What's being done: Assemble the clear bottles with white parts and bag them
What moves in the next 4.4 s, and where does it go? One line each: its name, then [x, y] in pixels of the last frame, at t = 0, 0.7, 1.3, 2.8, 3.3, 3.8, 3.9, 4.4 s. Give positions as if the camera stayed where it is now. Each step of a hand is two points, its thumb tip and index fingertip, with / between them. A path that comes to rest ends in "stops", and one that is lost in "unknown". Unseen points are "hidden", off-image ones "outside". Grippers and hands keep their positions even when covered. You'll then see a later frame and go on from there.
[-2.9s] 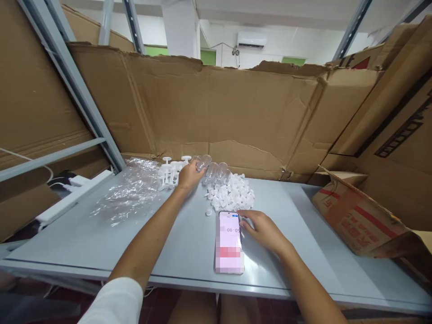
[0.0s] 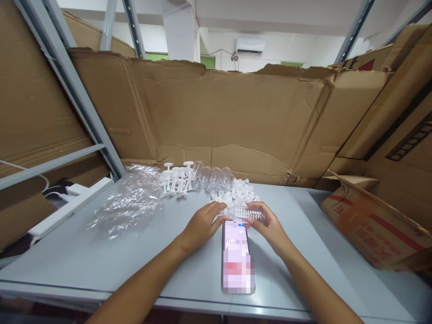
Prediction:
clear ribbed bottle: [246, 214] [245, 217] [244, 222] [247, 219] [247, 222] [252, 219] [252, 219] [248, 225]
left hand: [226, 217]/[228, 209] [226, 209]/[227, 214] [224, 205]/[223, 217] [226, 216]/[223, 217] [226, 213]/[221, 218] [232, 229]/[232, 210] [232, 230]/[233, 211] [226, 219]/[224, 231]
right hand: [248, 217]/[248, 207] [248, 225]/[247, 210] [249, 232]/[242, 221] [248, 227]/[250, 214] [247, 232]/[248, 217] [255, 221]/[255, 212] [256, 219]/[255, 214] [249, 231]/[252, 218]

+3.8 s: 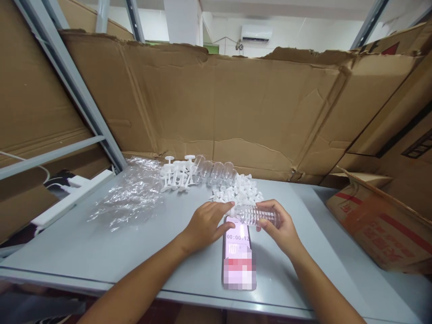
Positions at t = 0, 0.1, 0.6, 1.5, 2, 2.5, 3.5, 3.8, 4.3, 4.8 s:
clear ribbed bottle: [255, 216] [255, 216] [251, 222] [248, 221] [245, 224] [251, 221] stops
small white nozzle cap: [231, 212] [232, 213] [226, 216] [224, 217] [222, 218] [226, 216] stops
left hand: [234, 226]/[234, 206] [234, 226]/[235, 207] [227, 216]/[225, 227] [223, 206]/[221, 225] [221, 203]/[219, 224] [229, 223]/[229, 216] [228, 209]/[222, 228] [228, 210]/[220, 227] [228, 210]/[222, 229] [232, 213]/[230, 214]
right hand: [258, 218]/[258, 209] [259, 216]/[258, 211] [251, 228]/[255, 215] [250, 233]/[249, 218] [249, 233]/[245, 225] [252, 230]/[254, 214] [253, 232]/[252, 216] [255, 233]/[252, 217] [254, 233]/[251, 219] [254, 229]/[254, 215]

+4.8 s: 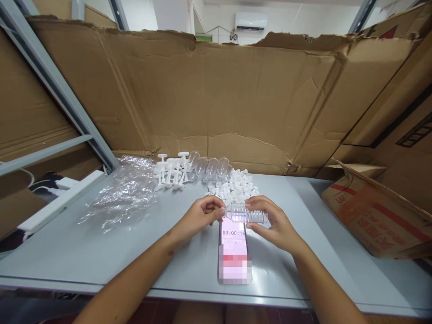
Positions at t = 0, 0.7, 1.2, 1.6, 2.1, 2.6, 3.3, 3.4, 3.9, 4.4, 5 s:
left hand: [226, 209]/[225, 210] [223, 216]/[226, 207] [228, 230]/[227, 211] [220, 202]/[225, 207] [226, 220]/[223, 219] [227, 217]/[224, 211] [225, 221]/[226, 213] [224, 222]/[229, 214] [221, 205]/[223, 207] [224, 210]/[220, 211] [223, 204]/[227, 208]
right hand: [249, 225]/[248, 210] [250, 222]/[251, 204] [254, 214]/[250, 207] [250, 216]/[250, 204] [251, 213]/[249, 205] [251, 213]/[250, 205] [251, 215]/[249, 206] [252, 213]/[249, 207] [252, 212]/[252, 203] [247, 221]/[248, 207] [247, 218]/[249, 205]

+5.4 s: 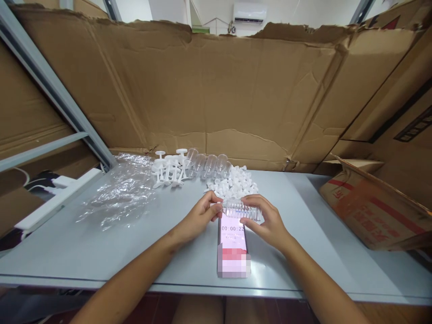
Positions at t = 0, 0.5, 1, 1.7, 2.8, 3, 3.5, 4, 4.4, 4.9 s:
clear ribbed bottle: [242, 212] [245, 215] [243, 216] [245, 215] [245, 216] [242, 218] [245, 217] [246, 218] [246, 215] [233, 224]
small white nozzle cap: [219, 206] [226, 216] [221, 210] [219, 215] [220, 216] [224, 218] [222, 212] [223, 221] [223, 209] [217, 214]
left hand: [222, 204]/[219, 207] [225, 223]/[228, 219] [223, 203]/[221, 210] [223, 218]/[217, 219] [222, 219]/[218, 220] [227, 229]/[222, 231] [224, 205]/[221, 211] [227, 229]/[224, 227] [222, 200]/[223, 217] [218, 197]/[219, 219]
right hand: [243, 220]/[243, 203] [250, 203]/[245, 207] [242, 226]/[242, 209] [248, 214]/[247, 209] [249, 218]/[248, 208] [248, 205]/[246, 213] [244, 226]/[248, 208] [250, 211]/[248, 210] [245, 223]/[249, 208] [234, 234]/[229, 235]

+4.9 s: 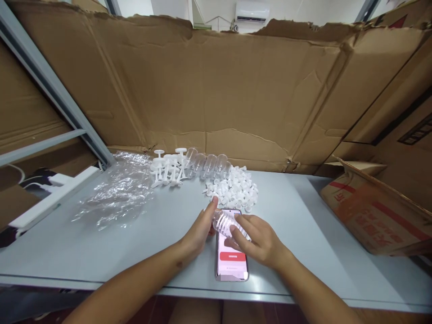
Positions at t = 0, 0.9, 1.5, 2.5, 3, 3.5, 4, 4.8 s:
clear ribbed bottle: [232, 227] [232, 236] [230, 235] [234, 238] [231, 238] [234, 234] [244, 209] [244, 215]
small white nozzle cap: [215, 216] [201, 223] [201, 218] [204, 222] [205, 216] [215, 214] [230, 221] [252, 232]
left hand: [217, 198]/[218, 221] [215, 213]/[200, 230] [211, 209]/[199, 226] [220, 217]/[202, 229] [218, 210]/[203, 225] [212, 205]/[204, 220] [176, 157]/[176, 152] [174, 152]/[174, 152]
right hand: [233, 237]/[227, 238] [226, 253]/[227, 225] [225, 249]/[228, 226] [240, 219]/[226, 243] [226, 249]/[222, 224] [239, 232]/[228, 234] [246, 203]/[240, 209] [243, 206]/[239, 211]

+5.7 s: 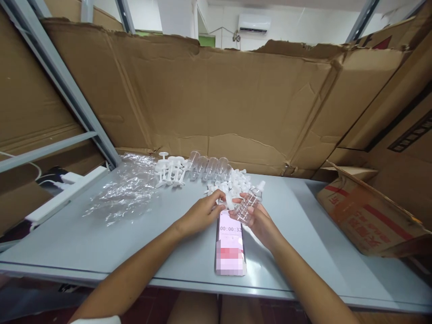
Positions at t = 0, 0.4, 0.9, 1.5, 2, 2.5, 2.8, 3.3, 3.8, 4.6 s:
clear ribbed bottle: [246, 208] [244, 212] [249, 211] [256, 208] [267, 202] [266, 197] [267, 199] [257, 202] [249, 211] [248, 212]
small white nozzle cap: [261, 187] [258, 195] [263, 188] [270, 187] [283, 183] [292, 193] [294, 196] [282, 196] [277, 210] [275, 209]
white plunger with collar: [226, 200] [221, 200] [226, 205] [225, 205] [227, 204] [228, 203] [226, 202] [228, 205] [231, 210] [233, 210]
left hand: [224, 207]/[226, 204] [228, 211]/[223, 196] [229, 218]/[230, 199] [226, 214]/[230, 198] [223, 214]/[222, 196] [225, 218]/[226, 197] [225, 214]/[223, 193] [226, 217]/[226, 197] [230, 226]/[229, 199] [230, 226]/[230, 201]
right hand: [248, 206]/[243, 196] [242, 219]/[239, 203] [254, 217]/[239, 196] [260, 215]/[245, 198] [275, 206]/[257, 191] [263, 201]/[265, 189] [261, 204]/[265, 189] [254, 210]/[253, 193] [249, 222]/[253, 202] [247, 217]/[249, 202]

